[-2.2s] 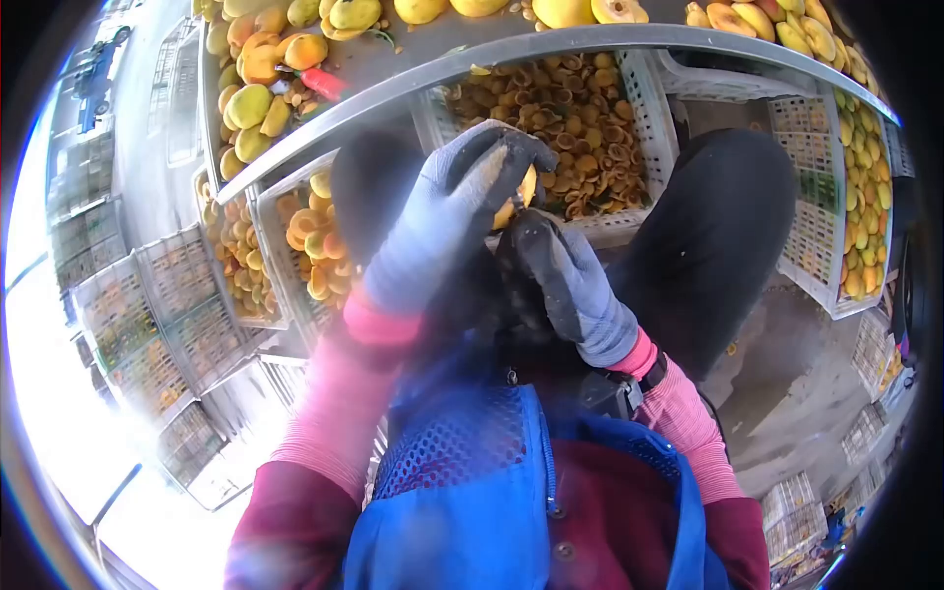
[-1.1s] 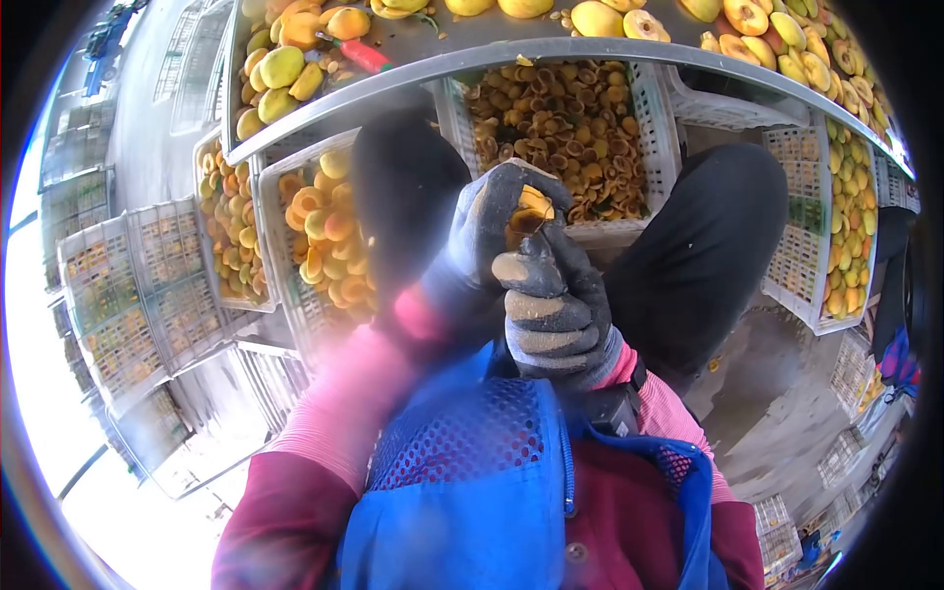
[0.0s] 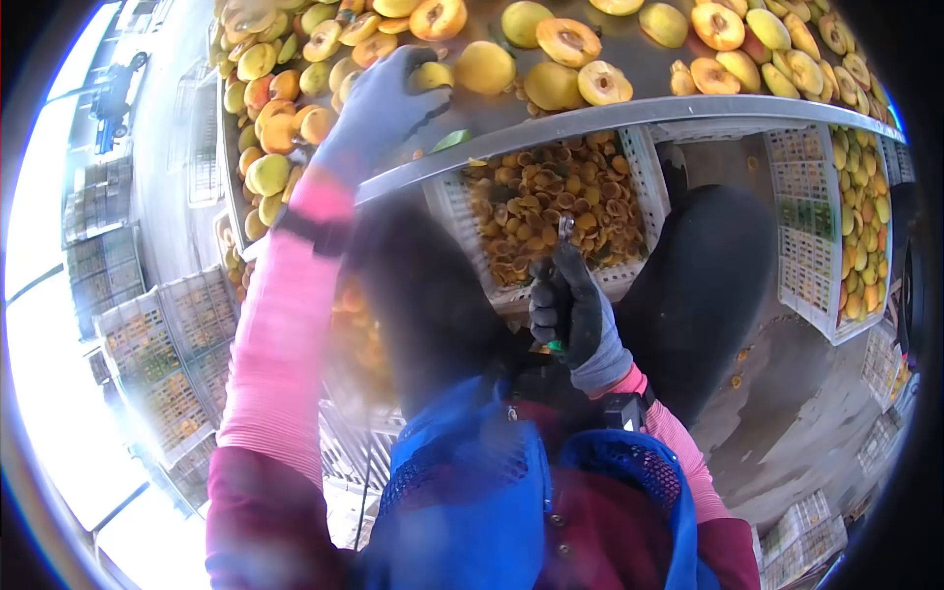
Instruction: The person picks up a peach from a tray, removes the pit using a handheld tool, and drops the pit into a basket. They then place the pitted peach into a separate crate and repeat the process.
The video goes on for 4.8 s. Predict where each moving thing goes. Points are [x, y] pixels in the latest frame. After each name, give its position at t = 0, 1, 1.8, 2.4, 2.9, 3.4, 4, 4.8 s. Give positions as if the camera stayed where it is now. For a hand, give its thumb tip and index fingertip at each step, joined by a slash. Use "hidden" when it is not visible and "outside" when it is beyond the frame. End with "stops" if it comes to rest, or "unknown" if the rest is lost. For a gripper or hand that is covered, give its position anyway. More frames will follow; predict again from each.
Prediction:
metal loop pitting tool: [563, 248] [518, 309] [522, 335] [505, 349] hidden hidden [569, 246] [503, 323]
yellow peach half: [431, 78] [518, 267] [511, 293] [511, 307] hidden hidden hidden hidden
orange peach half: hidden hidden hidden hidden hidden hidden [468, 90] [471, 290]
yellow peach half: hidden hidden hidden hidden hidden hidden [500, 98] [474, 128]
left hand: [441, 90]/[429, 63] [498, 261]/[510, 242] [516, 283]/[532, 266] [513, 302]/[522, 284] [336, 319]/[322, 315] [571, 58]/[546, 10] [519, 123]/[482, 46] [478, 293]/[460, 259]
right hand: [567, 250]/[545, 270] [520, 330]/[516, 295] [540, 311]/[544, 366] [524, 326]/[518, 377] [433, 542]/[451, 514] [429, 535]/[434, 513] [565, 291]/[562, 262] [496, 346]/[509, 320]

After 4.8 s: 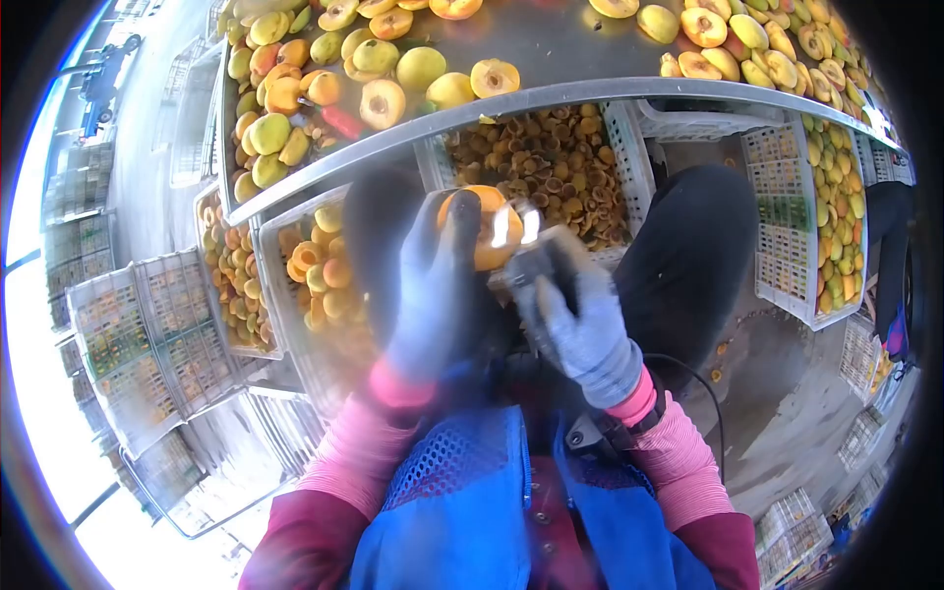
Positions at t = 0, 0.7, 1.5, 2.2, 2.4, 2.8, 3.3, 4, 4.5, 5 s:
metal loop pitting tool: [522, 248] [521, 273] [538, 253] [563, 217] [572, 190] [531, 230] [524, 250] [548, 252] [540, 239] [573, 201]
orange peach half: [484, 227] [514, 240] [410, 253] hidden hidden hidden hidden hidden hidden hidden
yellow peach half: [494, 78] [494, 78] [494, 78] [521, 69] [533, 119] [531, 190] [535, 220] [495, 219] hidden hidden
left hand: [491, 229]/[474, 196] [494, 218]/[513, 216] [397, 260]/[369, 219] [523, 74]/[508, 43] [538, 116]/[521, 101] [494, 161]/[526, 162] [527, 179]/[545, 203] [511, 213]/[507, 195] [309, 245]/[302, 245] [645, 19]/outside
right hand: [515, 271]/[527, 246] [519, 292]/[522, 277] [550, 240]/[536, 263] [574, 210]/[549, 240] [570, 205]/[548, 213] [530, 253]/[536, 218] [533, 265]/[511, 266] [561, 241]/[558, 295] [553, 231]/[529, 265] [584, 198]/[556, 223]

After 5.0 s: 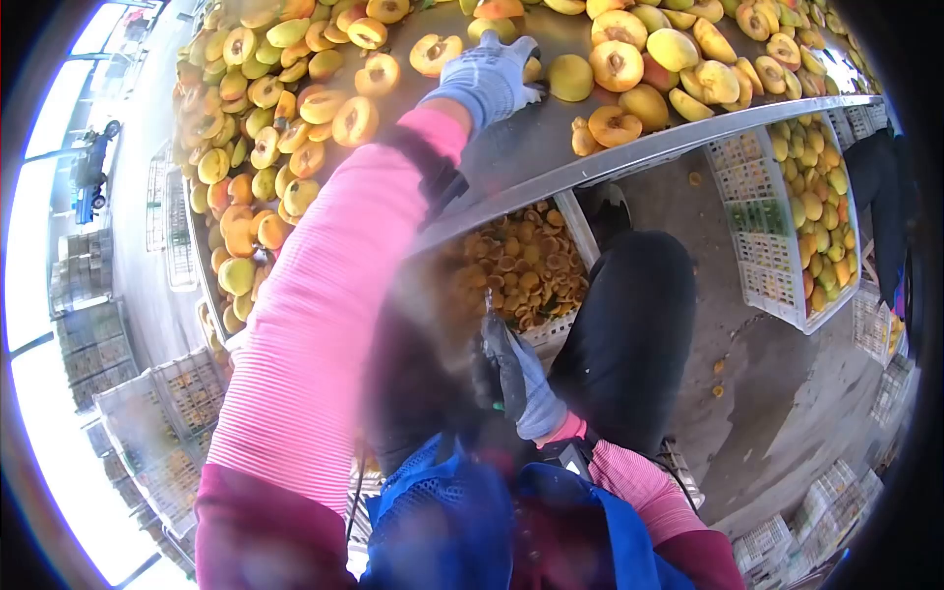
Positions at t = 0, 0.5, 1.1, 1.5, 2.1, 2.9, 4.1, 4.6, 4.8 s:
metal loop pitting tool: [490, 322] [468, 353] [438, 398] [447, 402] [451, 346] [420, 396] [437, 410] [445, 397] [440, 391]
yellow peach half: [525, 66] [467, 317] [444, 364] [404, 376] hidden hidden hidden hidden hidden
pale orange peach half: [317, 245] [317, 245] [317, 245] [317, 245] [330, 223] [418, 357] [447, 367] [321, 403] hidden
peach pit with flesh: hidden hidden hidden hidden hidden [414, 376] [439, 382] [430, 374] [425, 368]
left hand: [541, 89]/[524, 58] [460, 329]/[450, 280] [418, 361]/[427, 338] [394, 384]/[383, 354] [336, 237]/[320, 220] [409, 374]/[377, 352] [431, 362]/[439, 350] [299, 402]/[306, 383] [285, 380]/[281, 377]
right hand: [497, 319]/[479, 343] [470, 371]/[458, 344] [440, 418]/[432, 421] [460, 381]/[470, 442] [463, 337]/[449, 373] [419, 420]/[436, 394] [455, 394]/[429, 438] [460, 377]/[445, 422] [453, 373]/[439, 415]

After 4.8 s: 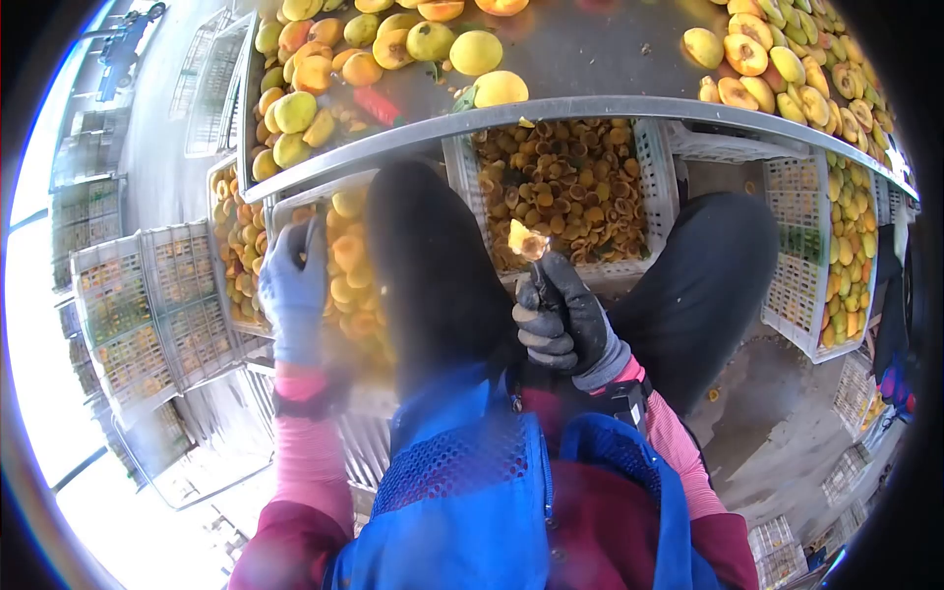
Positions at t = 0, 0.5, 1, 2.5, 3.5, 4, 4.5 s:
metal loop pitting tool: [538, 273] [576, 222] [548, 223] [549, 261] [551, 210] [581, 192] [588, 194]
yellow peach half: [500, 90] [515, 68] [504, 194] [558, 227] hidden hidden hidden
peach pit with flesh: [528, 242] [573, 192] hidden hidden hidden hidden hidden
left hand: [328, 227]/[318, 229] [538, 82]/[508, 56] [491, 166]/[527, 154] [548, 206]/[552, 188] [387, 41]/[368, 9] outside outside
right hand: [554, 257]/[534, 300] [594, 213]/[562, 252] [553, 234]/[534, 236] [555, 263]/[528, 298] [570, 203]/[547, 250] [578, 198]/[568, 220] [598, 163]/[610, 118]

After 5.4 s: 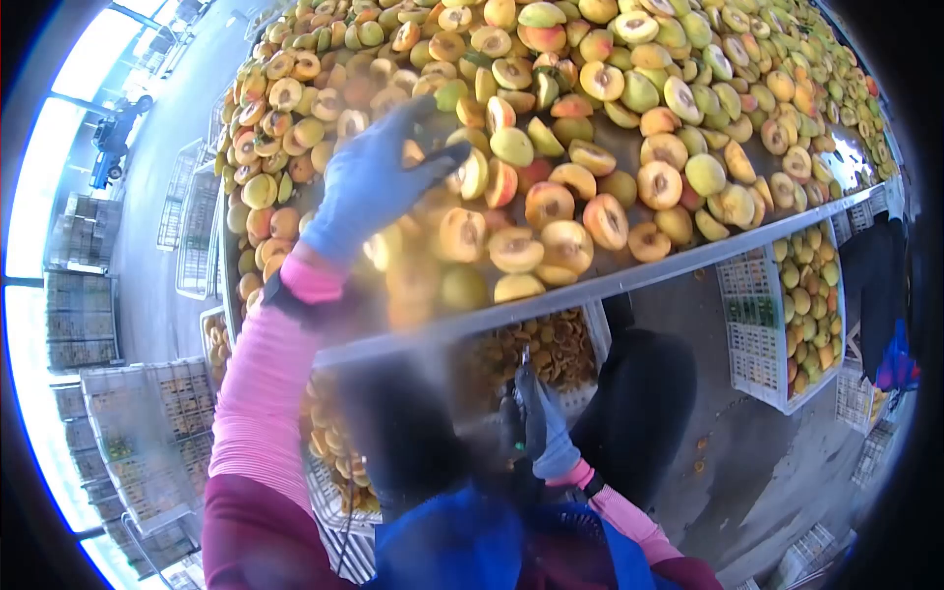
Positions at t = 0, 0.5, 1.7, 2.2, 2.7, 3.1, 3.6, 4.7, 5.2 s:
metal loop pitting tool: [524, 376] [506, 410] [469, 448] [464, 481] [456, 492] [454, 487] [486, 454] [523, 389] [465, 444]
reddish orange peach half: hidden [452, 440] [462, 437] [467, 451] [457, 461] [466, 453] [453, 433] hidden hidden
large yellow peach half: [463, 235] [463, 235] [463, 235] [463, 235] [463, 235] [463, 235] [463, 235] [471, 408] [444, 439]
left hand: [451, 151]/[430, 104] [407, 447]/[444, 381] [448, 435]/[446, 414] [456, 446]/[469, 429] [451, 461]/[462, 445] [458, 452]/[455, 425] [432, 416]/[446, 410] [472, 412]/[471, 371] [413, 425]/[438, 413]
right hand: [525, 378]/[512, 389] [485, 426]/[476, 428] [469, 472]/[476, 441] [480, 464]/[455, 502] [465, 472]/[458, 510] [465, 476]/[454, 511] [507, 451]/[488, 475] [509, 402]/[497, 392] [463, 461]/[471, 451]

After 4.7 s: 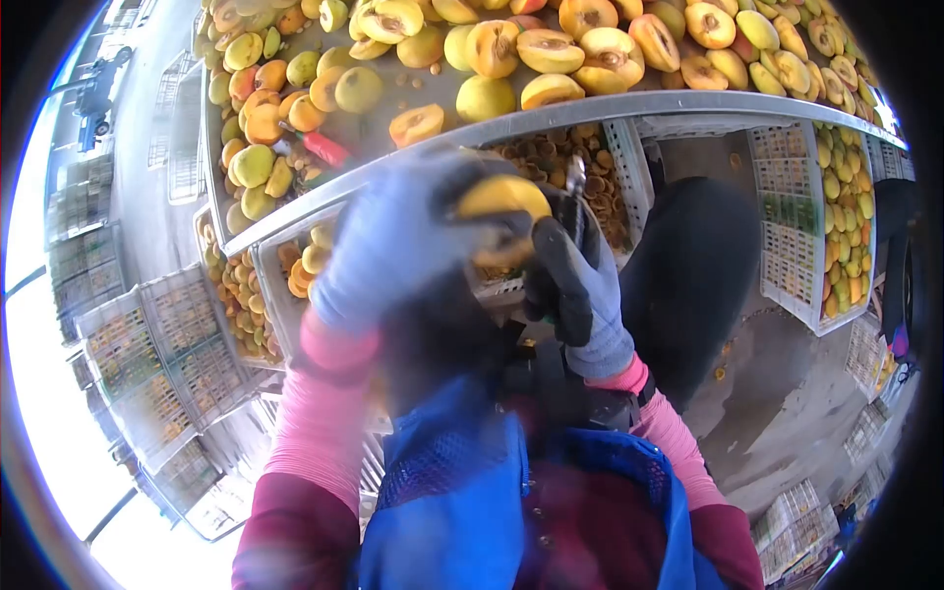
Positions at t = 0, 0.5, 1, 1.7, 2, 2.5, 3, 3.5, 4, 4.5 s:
metal loop pitting tool: [574, 199] [490, 286] [502, 307] [502, 300] [503, 331] [506, 329] [504, 338] [515, 349] [526, 302] [540, 255]
large yellow peach half: [503, 217] [466, 259] [489, 273] [489, 271] [491, 280] [492, 282] [492, 289] [479, 281] hidden hidden
narrow orange peach half: [416, 125] [416, 125] [416, 125] [416, 125] [416, 125] [416, 125] [416, 125] [416, 125] [416, 125] [435, 97]
peach pit with flesh: hidden [469, 270] [492, 288] hidden hidden hidden hidden [507, 318] [517, 274] [533, 229]
left hand: [502, 230]/[500, 174] [417, 251]/[452, 239] [469, 279]/[463, 248] [485, 262]/[486, 240] [495, 272]/[504, 249] [506, 285]/[504, 259] [506, 291]/[512, 270] [467, 268]/[482, 254] [283, 289]/[269, 283] [445, 114]/[425, 87]
right hand: [556, 212]/[534, 209] [487, 312]/[499, 296] [501, 336]/[517, 291] [504, 317]/[491, 305] [522, 312]/[501, 361] [522, 309]/[508, 362] [518, 313]/[508, 363] [534, 320]/[521, 385] [542, 281]/[526, 327] [555, 246]/[524, 287]

